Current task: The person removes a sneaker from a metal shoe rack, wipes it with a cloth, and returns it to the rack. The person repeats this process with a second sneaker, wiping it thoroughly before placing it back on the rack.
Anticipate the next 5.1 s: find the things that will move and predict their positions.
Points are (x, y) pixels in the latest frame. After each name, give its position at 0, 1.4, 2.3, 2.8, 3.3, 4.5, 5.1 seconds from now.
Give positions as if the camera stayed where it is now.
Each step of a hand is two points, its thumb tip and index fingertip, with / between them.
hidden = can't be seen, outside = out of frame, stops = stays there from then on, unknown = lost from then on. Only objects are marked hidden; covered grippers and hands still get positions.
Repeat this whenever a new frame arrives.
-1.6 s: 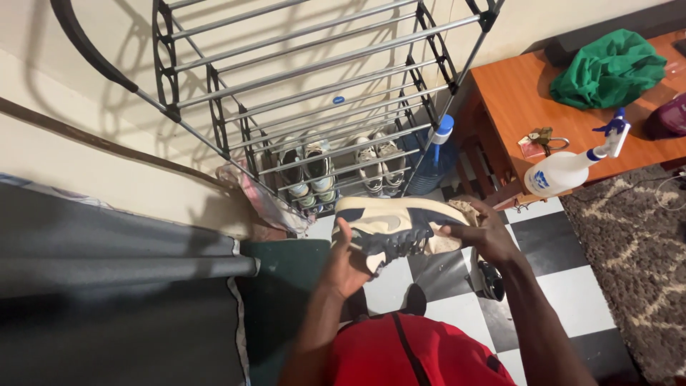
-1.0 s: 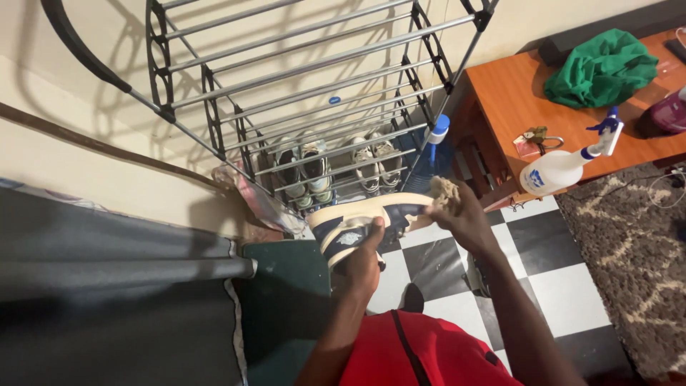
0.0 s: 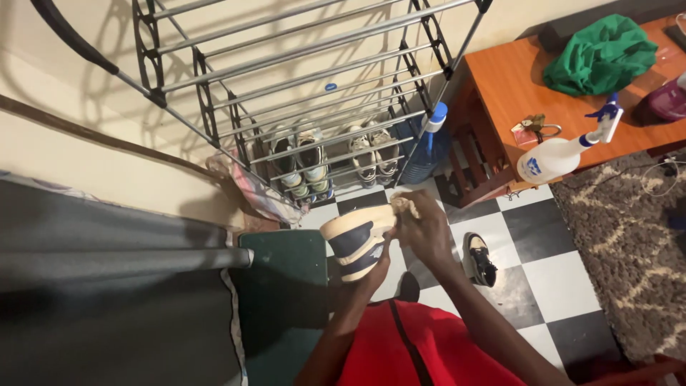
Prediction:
navy and cream high-top sneaker: (360, 237) (352, 229) (371, 240) (362, 241) (364, 245) (348, 231) (376, 221)
beige wiping cloth: (405, 207) (447, 206) (424, 209) (407, 210) (411, 217) (406, 212) (439, 215)
left hand: (392, 233)/(384, 226) (381, 230)/(375, 222) (393, 234)/(388, 225) (390, 237)/(382, 227) (391, 243)/(384, 233) (385, 229)/(380, 225) (339, 220)/(360, 213)
right hand: (395, 207)/(392, 195) (437, 208)/(440, 197) (418, 214)/(417, 204) (403, 218)/(401, 203) (404, 221)/(404, 206) (401, 215)/(399, 205) (434, 217)/(429, 200)

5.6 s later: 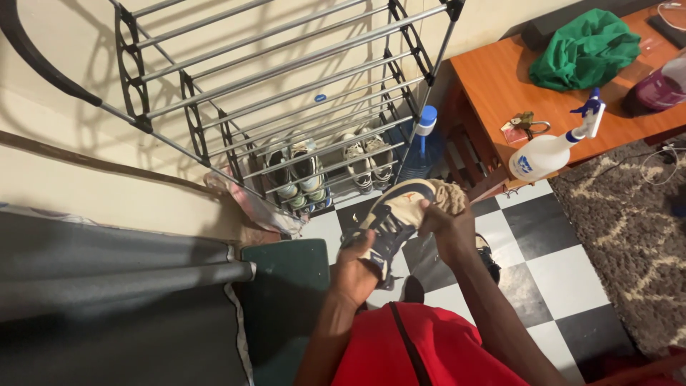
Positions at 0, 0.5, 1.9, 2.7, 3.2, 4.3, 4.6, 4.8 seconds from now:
navy and cream high-top sneaker: (390, 222) (407, 217) (401, 210) (369, 212) (372, 204) (365, 208) stops
beige wiping cloth: (450, 198) (469, 202) (448, 202) (430, 214) (400, 211) (418, 233) (433, 218) (432, 220)
left hand: (367, 234)/(380, 222) (356, 238)/(375, 229) (377, 229)/(392, 240) (377, 215)/(381, 219) (386, 223)/(380, 217) (382, 226)/(367, 217) (384, 226)/(376, 219) (380, 224)/(372, 214)
right hand: (424, 204)/(433, 188) (449, 200)/(452, 186) (424, 208)/(445, 190) (412, 228)/(423, 211) (393, 208)/(395, 207) (402, 230)/(399, 229) (419, 209)/(411, 208) (425, 206)/(415, 203)

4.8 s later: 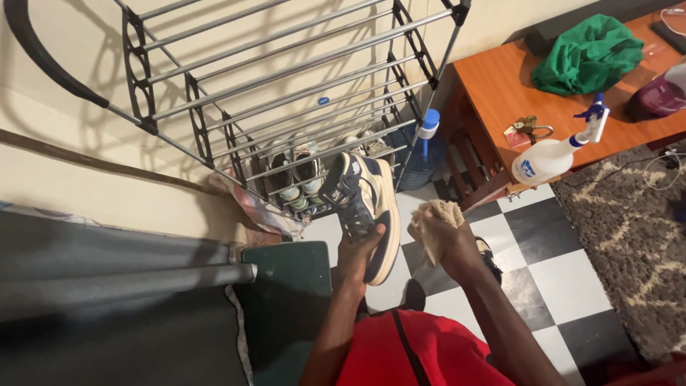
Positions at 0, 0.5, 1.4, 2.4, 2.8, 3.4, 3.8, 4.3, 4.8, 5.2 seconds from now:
navy and cream high-top sneaker: (367, 211) (369, 211) (363, 210) (371, 220) (392, 230) (399, 228) (394, 236) (397, 228) (395, 219) (379, 216)
beige wiping cloth: (435, 224) (435, 226) (418, 239) (401, 243) (432, 177) (443, 185) (416, 207) (410, 193) (409, 204) (397, 212)
left hand: (383, 228)/(374, 218) (386, 229)/(376, 224) (383, 228)/(365, 215) (381, 235)/(373, 230) (401, 253)/(395, 242) (358, 212)/(355, 200) (371, 198)/(389, 204) (372, 213)/(401, 213) (369, 215)/(397, 210) (374, 215)/(394, 213)
right hand: (429, 210)/(418, 207) (431, 218)/(423, 207) (404, 236)/(404, 229) (387, 242)/(392, 231) (419, 170)/(418, 166) (422, 185)/(423, 170) (403, 215)/(402, 194) (399, 205)/(408, 177) (398, 211)/(405, 191) (391, 217)/(395, 193)

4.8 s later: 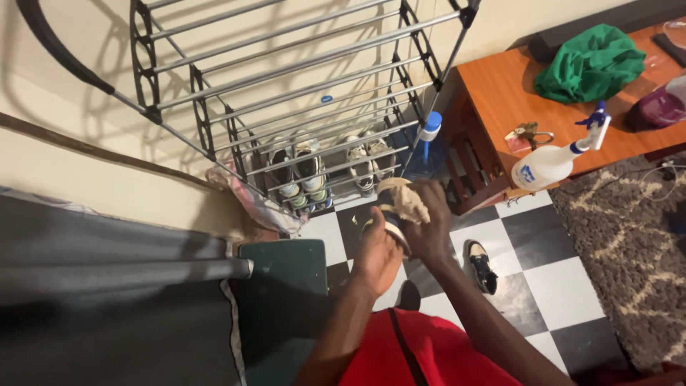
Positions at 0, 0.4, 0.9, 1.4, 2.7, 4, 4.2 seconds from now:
navy and cream high-top sneaker: (394, 218) (378, 214) (375, 228) (372, 212) (364, 213) (362, 194) (362, 179)
beige wiping cloth: (408, 203) (397, 210) (421, 219) (422, 218) hidden hidden hidden
left hand: (368, 212)/(397, 209) (373, 214)/(394, 211) (399, 230)/(401, 244) (368, 216)/(378, 211) (398, 224)/(398, 235) (369, 204)/(371, 195) (367, 192)/(372, 184)
right hand: (398, 210)/(406, 189) (391, 216)/(395, 191) (426, 198)/(407, 202) (403, 220)/(395, 212) (390, 248)/(394, 233) (383, 222)/(387, 223) (383, 206)/(380, 208)

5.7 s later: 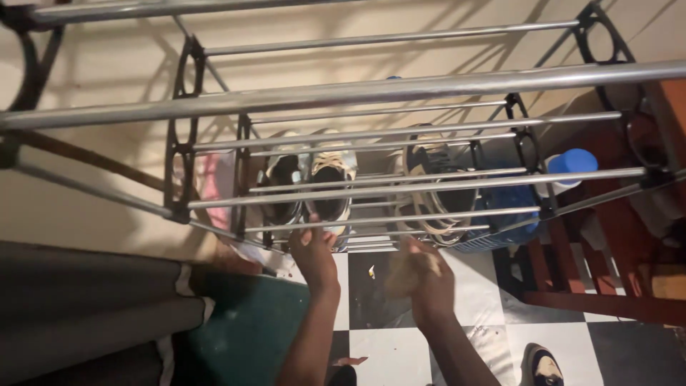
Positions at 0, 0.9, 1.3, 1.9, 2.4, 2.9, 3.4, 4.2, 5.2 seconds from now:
navy and cream sneaker: (543, 368) (543, 368) (543, 368) (543, 368) (543, 368) (543, 368) (543, 368) (543, 368) outside
beige wiping cloth: (407, 272) (344, 258) (349, 258) (359, 255) (375, 272) (372, 288) (431, 326) outside outside
pale blue and white sneaker: (283, 180) (281, 181) (289, 178) (295, 200) stops
left hand: (312, 221)/(310, 220) (279, 219)/(284, 220) (305, 223)/(306, 225) (302, 242)/(304, 240) (291, 245)/(292, 239) (334, 275)/(349, 276) (397, 323)/(406, 306) outside outside
right hand: (416, 252)/(409, 242) (333, 217)/(347, 197) (345, 214)/(354, 198) (361, 229)/(366, 222) (387, 254)/(372, 250) (395, 272)/(379, 260) (461, 323)/(438, 311) outside outside

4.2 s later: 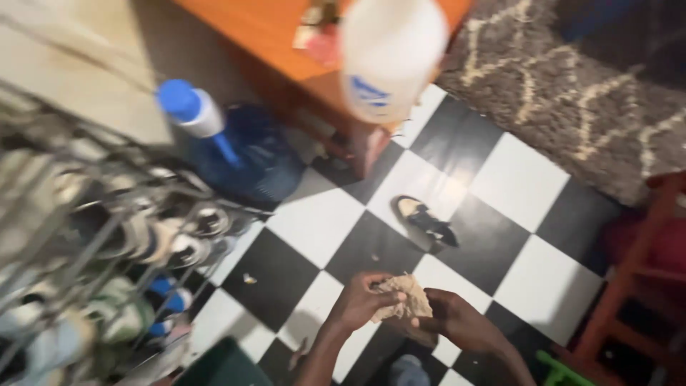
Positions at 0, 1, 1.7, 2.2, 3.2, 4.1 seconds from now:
navy and cream sneaker: (424, 222) (439, 252) (397, 332) outside outside outside
beige wiping cloth: (402, 299) (508, 296) (430, 321) (372, 366) outside outside
left hand: (401, 294)/(402, 284) (430, 259)/(420, 257) (381, 355)/(379, 349) outside outside outside
right hand: (415, 322)/(409, 303) (526, 279)/(516, 283) (429, 344)/(432, 319) outside/(379, 370) outside outside/(150, 373)

